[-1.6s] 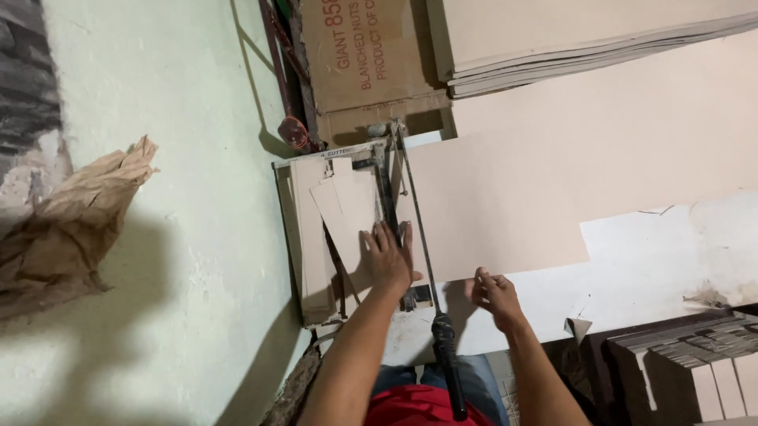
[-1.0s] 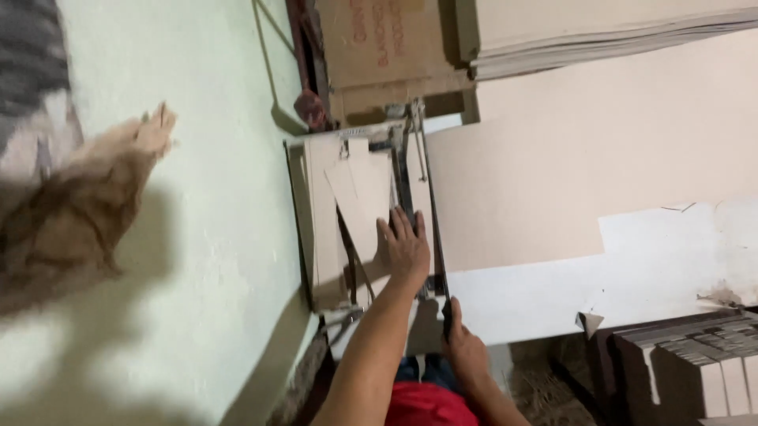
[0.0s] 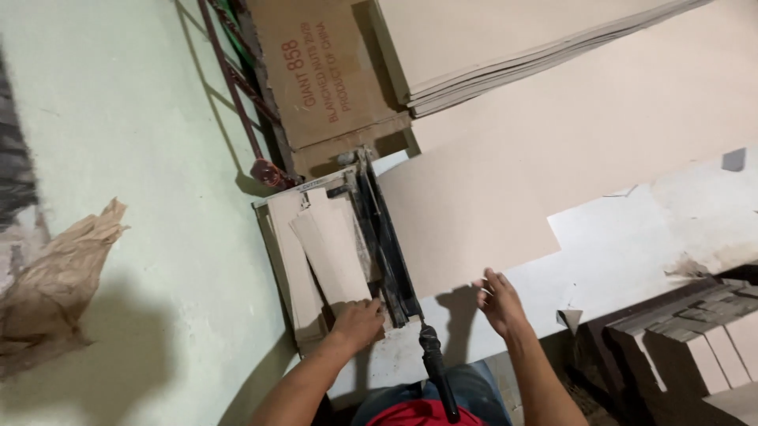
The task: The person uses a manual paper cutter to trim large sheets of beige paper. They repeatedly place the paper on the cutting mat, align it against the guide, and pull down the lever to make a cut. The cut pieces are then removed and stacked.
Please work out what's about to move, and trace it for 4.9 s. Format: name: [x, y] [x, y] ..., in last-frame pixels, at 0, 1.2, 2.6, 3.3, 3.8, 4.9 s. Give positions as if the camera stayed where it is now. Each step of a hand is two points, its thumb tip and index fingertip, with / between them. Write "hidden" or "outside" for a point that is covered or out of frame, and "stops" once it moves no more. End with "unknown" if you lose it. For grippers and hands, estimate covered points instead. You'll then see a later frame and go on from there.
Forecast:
paper cutter lever with black handle: [418, 310] [414, 288] [419, 304] [419, 304] [419, 304] [413, 283]
beige paper sheet: [468, 217] [455, 223] [452, 214] [461, 236] [448, 238] [445, 222]
left hand: [368, 327]/[377, 320] [390, 286]/[387, 242] [374, 317]/[376, 310] [372, 316]/[372, 305] [379, 301]/[380, 276] [389, 289]/[383, 243]
right hand: [488, 271]/[492, 278] [421, 360]/[437, 318] [394, 218]/[391, 215] [479, 288]/[480, 301] [457, 296]/[453, 303] [427, 363]/[431, 322]

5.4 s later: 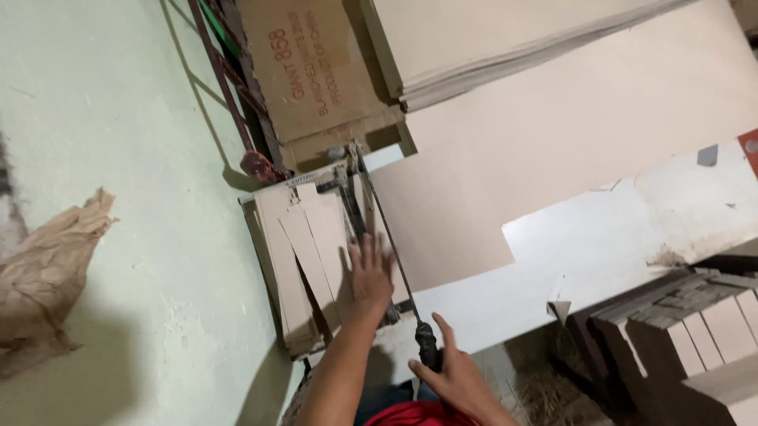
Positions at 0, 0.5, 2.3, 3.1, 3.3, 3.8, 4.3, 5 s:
paper cutter lever with black handle: [407, 290] [411, 304] [411, 304] [411, 304] [411, 304] [402, 272] [410, 303] [410, 303]
beige paper sheet: [442, 219] [447, 225] [435, 220] [418, 222] [419, 226] [425, 218] [424, 222] [410, 227]
beige paper strip: [381, 237] [329, 252] hidden hidden hidden hidden hidden hidden
beige paper strip: hidden hidden [353, 245] [324, 240] [324, 240] [324, 240] hidden hidden
beige paper strip: hidden hidden hidden hidden hidden [379, 235] [348, 247] [324, 242]
left hand: [386, 289]/[397, 249] [348, 317]/[363, 308] [383, 315]/[384, 314] [397, 287]/[373, 237] [392, 291]/[370, 238] [396, 289]/[377, 236] [383, 316]/[377, 320] [398, 286]/[372, 246]
right hand: [414, 359]/[435, 313] [476, 268]/[478, 283] [463, 286]/[467, 285] [447, 278]/[447, 301] [429, 312]/[432, 305] [427, 353]/[427, 313] [473, 273]/[490, 252] [457, 274]/[457, 257]

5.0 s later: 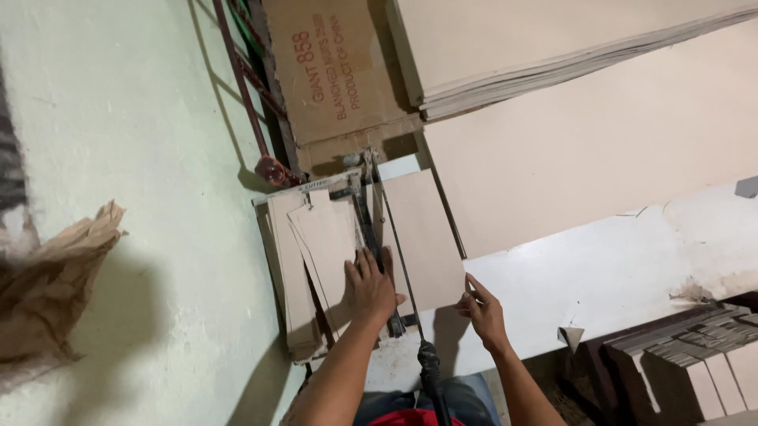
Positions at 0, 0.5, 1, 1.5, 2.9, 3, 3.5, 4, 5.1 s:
paper cutter lever with black handle: [416, 316] [413, 298] [416, 307] [418, 323] [407, 281] [411, 286] [412, 287] [418, 316] [418, 316]
beige paper sheet: [420, 240] [422, 240] [425, 241] [423, 238] [415, 245] [420, 245] [420, 245] [417, 243] [402, 251]
beige paper strip: hidden hidden [391, 240] [343, 257] [337, 252] [337, 252] [337, 252] [337, 252] hidden
beige paper strip: hidden hidden hidden hidden hidden [391, 251] [393, 248] [375, 268] [336, 245]
left hand: [405, 300]/[381, 257] [397, 299]/[381, 252] [397, 298]/[414, 264] [369, 338]/[381, 328] [402, 305]/[386, 252] [402, 303]/[386, 253] [403, 302]/[388, 252] [410, 339]/[395, 351] [393, 294]/[384, 264]
right hand: [466, 293]/[467, 275] [410, 386]/[429, 334] [418, 378]/[435, 334] [446, 287]/[465, 264] [420, 362]/[429, 330] [424, 361]/[431, 329] [419, 366]/[430, 329] [427, 296]/[446, 271] [431, 288]/[428, 282]

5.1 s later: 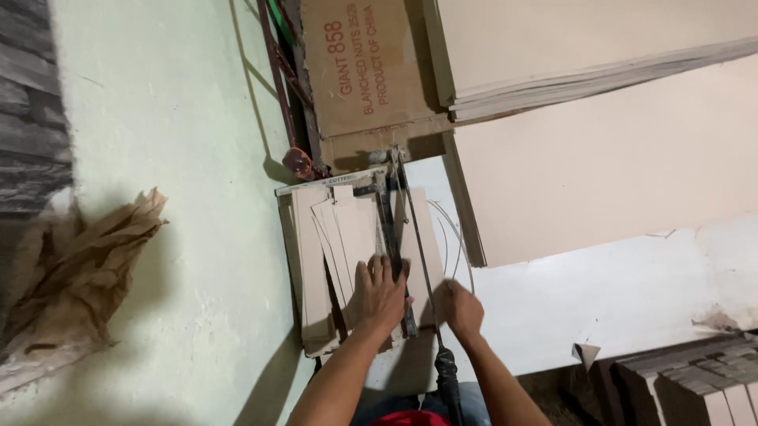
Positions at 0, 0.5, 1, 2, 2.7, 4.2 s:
paper cutter lever with black handle: [435, 317] [435, 317] [427, 284] [435, 321] [435, 321] [434, 290]
beige paper strip: hidden hidden [413, 243] [389, 264] [361, 246] [361, 246]
left hand: [413, 297]/[405, 266] [413, 299]/[397, 252] [415, 300]/[405, 246] [397, 349]/[398, 341] [391, 319]/[397, 315] [418, 300]/[409, 249]
right hand: [449, 293]/[446, 287] [446, 301]/[453, 279] [437, 361]/[443, 333] [435, 304]/[456, 297] [428, 305]/[435, 305] [431, 378]/[450, 339]

